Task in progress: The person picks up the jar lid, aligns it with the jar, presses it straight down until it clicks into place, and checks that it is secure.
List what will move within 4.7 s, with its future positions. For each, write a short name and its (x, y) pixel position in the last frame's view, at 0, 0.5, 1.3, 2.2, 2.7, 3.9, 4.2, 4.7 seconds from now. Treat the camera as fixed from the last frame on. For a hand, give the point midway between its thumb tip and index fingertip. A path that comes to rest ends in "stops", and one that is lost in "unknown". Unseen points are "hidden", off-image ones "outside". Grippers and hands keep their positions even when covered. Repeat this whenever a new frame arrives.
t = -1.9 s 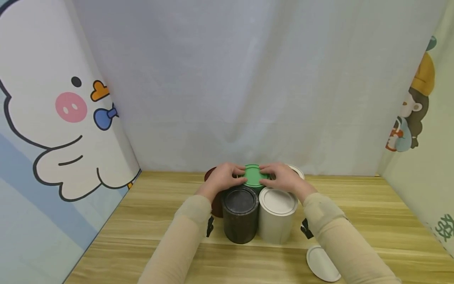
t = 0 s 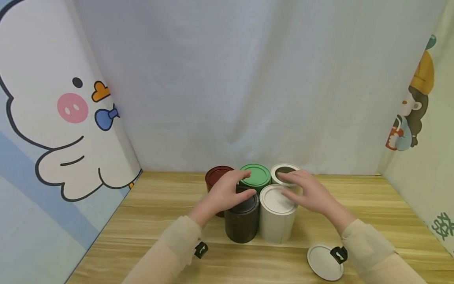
left hand: (249, 180) (262, 190) (286, 212) (306, 245) (307, 251) (308, 252) (307, 253) (306, 256)
right hand: (275, 182) (286, 190) (302, 212) (317, 236) (321, 250) (321, 253) stops

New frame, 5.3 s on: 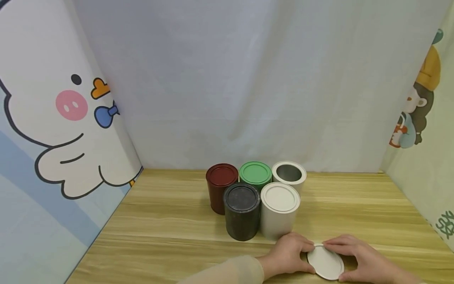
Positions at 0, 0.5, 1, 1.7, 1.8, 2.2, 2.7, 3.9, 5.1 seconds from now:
white round jar lid: (326, 262) (329, 262) (333, 252) (340, 236) (340, 233) (334, 220) (319, 200) (293, 168) (289, 170)
left hand: (308, 253) (310, 252) (312, 242) (318, 225) (318, 223) (314, 211) (301, 194) (278, 166) (276, 171)
right hand: (320, 254) (323, 253) (329, 246) (336, 231) (336, 229) (331, 217) (317, 198) (293, 168) (288, 169)

